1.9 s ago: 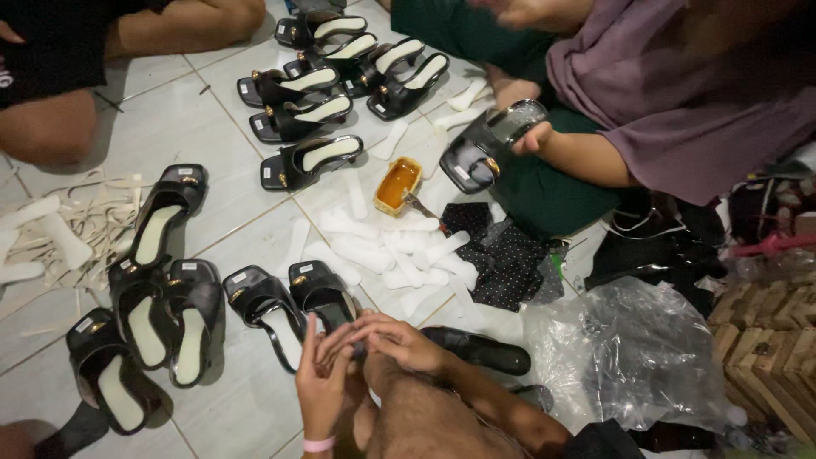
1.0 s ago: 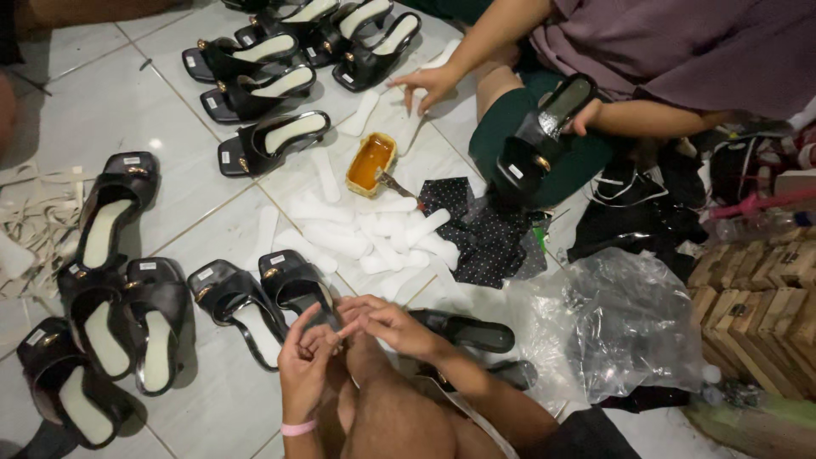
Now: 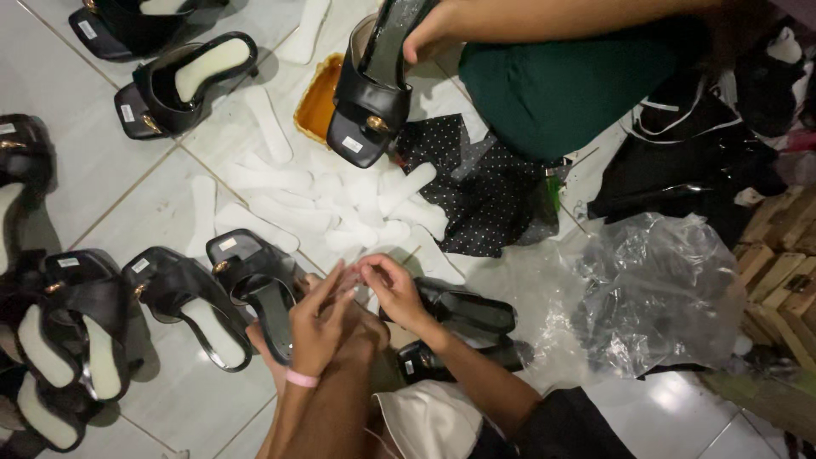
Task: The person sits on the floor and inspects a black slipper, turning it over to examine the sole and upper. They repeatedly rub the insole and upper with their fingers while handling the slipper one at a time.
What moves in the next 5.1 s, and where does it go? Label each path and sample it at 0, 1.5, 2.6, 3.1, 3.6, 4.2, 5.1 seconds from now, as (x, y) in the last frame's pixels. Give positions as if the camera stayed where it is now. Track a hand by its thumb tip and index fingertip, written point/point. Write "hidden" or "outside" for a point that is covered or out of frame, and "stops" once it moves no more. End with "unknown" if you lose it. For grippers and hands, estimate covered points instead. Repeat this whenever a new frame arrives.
black slipper with gold buckle: (259, 291) (259, 291) (259, 291) (259, 291) (259, 291) (259, 291) (286, 256)
left hand: (349, 294)/(339, 264) (376, 300)/(356, 264) (369, 283)/(353, 254) (366, 286)/(342, 249) (356, 301)/(356, 261) (228, 380)/(196, 344) (337, 295)/(276, 271)
right hand: (362, 265)/(355, 264) (395, 261)/(386, 259) (392, 254)/(384, 252) (372, 265)/(353, 250) (371, 264)/(364, 246) (374, 239)/(370, 230) (322, 184)/(336, 138)

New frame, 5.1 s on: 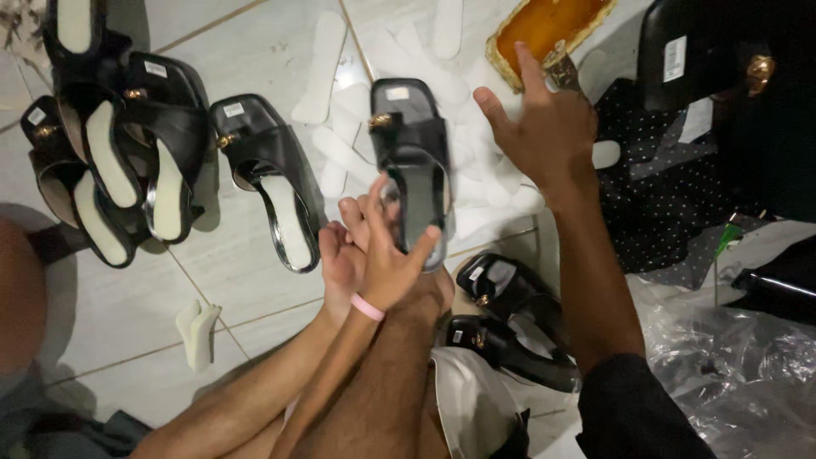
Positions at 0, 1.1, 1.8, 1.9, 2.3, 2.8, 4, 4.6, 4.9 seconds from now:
black slipper with gold buckle: (412, 172) (421, 174) (348, 160) (349, 165) stops
left hand: (437, 235)/(384, 177) (436, 245)/(403, 188) (350, 191)/(332, 154) (347, 188)/(333, 151) (354, 190)/(336, 151) (371, 194)/(342, 156) (361, 200)/(346, 159) (368, 197)/(353, 160) (370, 196)/(352, 162)
right hand: (477, 96)/(524, 41) (511, 156)/(542, 115) (424, 198)/(436, 162) (414, 210)/(424, 182) (417, 253)/(431, 210) (431, 227)/(446, 199) (430, 277)/(447, 237) (456, 210)/(414, 195) (409, 231)/(433, 182)

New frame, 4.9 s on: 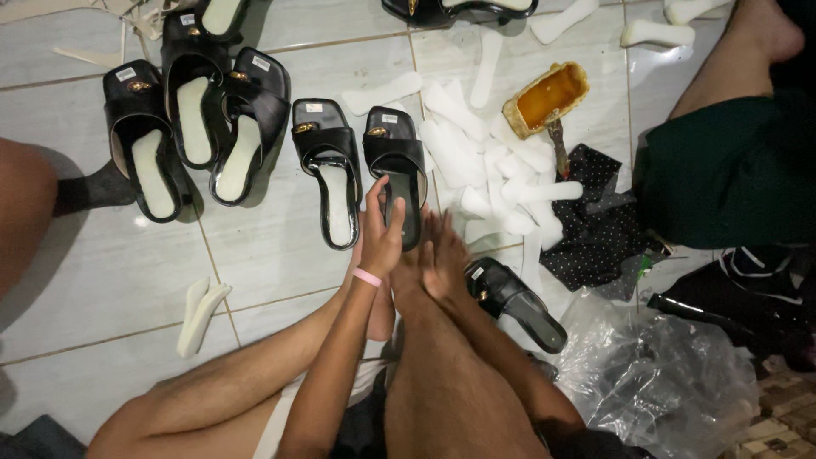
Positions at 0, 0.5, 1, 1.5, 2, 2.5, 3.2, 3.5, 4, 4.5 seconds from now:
black slipper with gold buckle: (395, 173) (396, 175) (396, 171) (393, 170) (393, 171) (395, 172) (391, 173) (394, 173) (404, 176) (411, 190)
left hand: (404, 198)/(388, 172) (406, 200)/(390, 175) (410, 200)/(390, 173) (410, 199)/(391, 173) (411, 197)/(389, 169) (401, 189)/(383, 180) (397, 201)/(387, 187) (389, 211)/(389, 191) (364, 254)/(387, 201) (369, 287)/(387, 212)
right hand: (424, 234)/(442, 202) (435, 286)/(444, 251) (429, 282)/(439, 241) (439, 253)/(433, 219) (475, 242)/(488, 219) (536, 110)/(527, 103) (564, 138)/(548, 127) (594, 161)/(588, 141) (523, 266)/(486, 200) (438, 212)/(402, 192)

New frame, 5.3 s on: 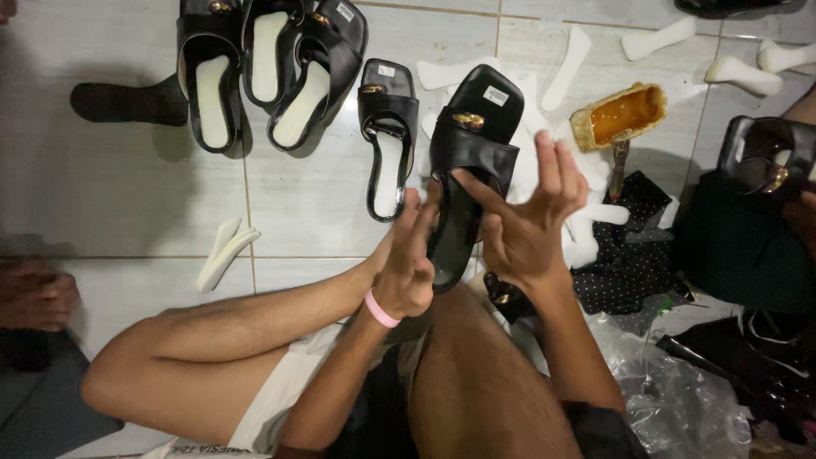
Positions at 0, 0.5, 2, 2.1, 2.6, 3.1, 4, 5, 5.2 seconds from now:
black slipper with gold buckle: (471, 175) (462, 172) (445, 157) (449, 157) (440, 156) (431, 150) (434, 147) (431, 144) (457, 168)
left hand: (422, 267)/(436, 187) (412, 271)/(433, 184) (391, 274)/(410, 183) (393, 275)/(412, 184) (387, 278)/(412, 182) (371, 275)/(408, 178) (368, 280)/(408, 176) (355, 264)/(409, 171) (397, 274)/(432, 197)
right hand: (492, 210)/(469, 177) (492, 221)/(460, 191) (476, 242)/(440, 208) (474, 217)/(444, 181) (465, 250)/(429, 217) (446, 258)/(416, 228) (454, 229)/(427, 194) (443, 279)/(418, 246) (604, 193)/(616, 130)

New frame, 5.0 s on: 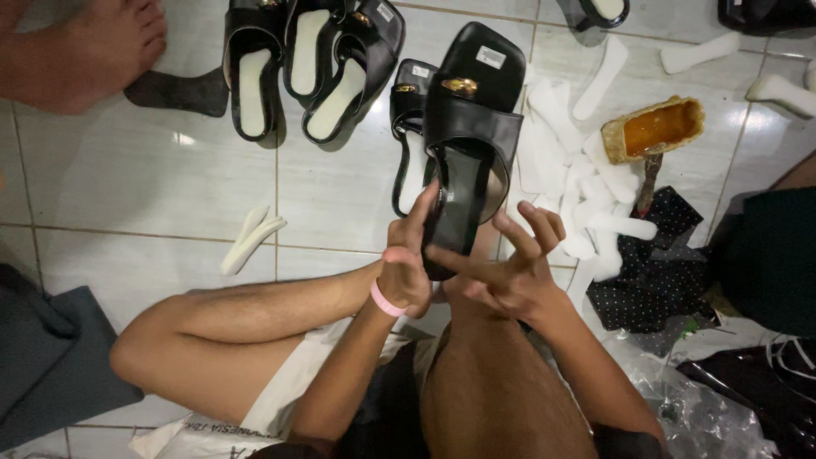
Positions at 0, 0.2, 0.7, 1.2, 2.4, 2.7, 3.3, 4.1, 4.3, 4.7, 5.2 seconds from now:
black slipper with gold buckle: (471, 147) (495, 172) (459, 206) (450, 206) (460, 202) (492, 212) (486, 217) (488, 215) stops
left hand: (389, 259)/(444, 172) (430, 272)/(465, 199) (352, 185)/(394, 146) (413, 176)/(424, 123) (440, 194)/(428, 114) (456, 208)/(451, 125) (446, 235)/(458, 146) (448, 236)/(458, 142) (452, 237)/(450, 139) (452, 236)/(458, 134) (447, 224)/(455, 132)
right hand: (470, 282)/(446, 247) (642, 208)/(657, 146) (564, 230)/(560, 200) (698, 128)/(657, 130) (739, 152)/(696, 147) (811, 209)/(804, 140) (535, 203)/(507, 147) (542, 230)/(524, 161) (512, 200)/(505, 146) (523, 227)/(522, 161) (518, 232)/(517, 166)

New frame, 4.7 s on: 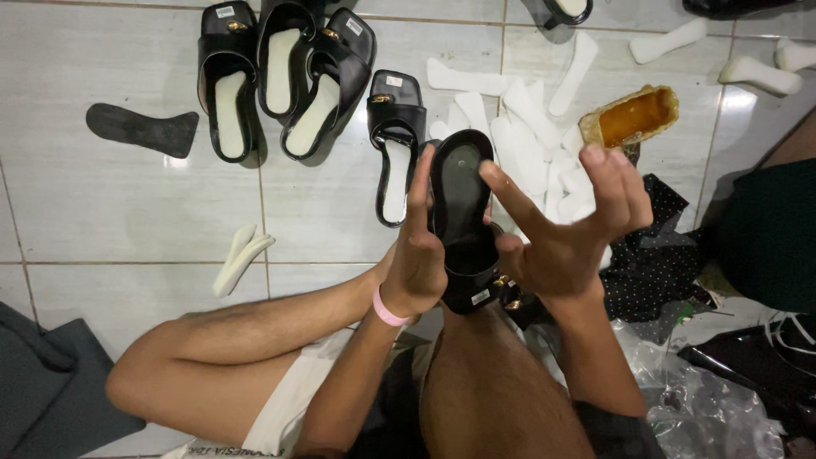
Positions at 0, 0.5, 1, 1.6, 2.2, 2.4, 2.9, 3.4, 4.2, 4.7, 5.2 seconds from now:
black slipper with gold buckle: (464, 222) (463, 218) (460, 218) (457, 217) (457, 217) (455, 216) (457, 213) (451, 230) (445, 265) (454, 268) (454, 273)
left hand: (425, 248)/(429, 147) (422, 236)/(427, 144) (418, 233)/(421, 140) (407, 234)/(417, 144) (409, 233)/(418, 140) (403, 228)/(413, 136) (410, 207)/(420, 127) (422, 193)/(447, 138) (435, 246)/(451, 183) (457, 248)/(472, 197) (459, 268)/(473, 199)
right hand: (497, 233)/(492, 168) (492, 239)/(486, 174) (494, 238)/(485, 179) (480, 215)/(477, 168) (478, 204)/(479, 162) (471, 242)/(473, 191) (509, 239)/(502, 208) (659, 112)/(639, 112) (717, 166)/(705, 148) (548, 236)/(513, 193) (535, 229)/(516, 185)

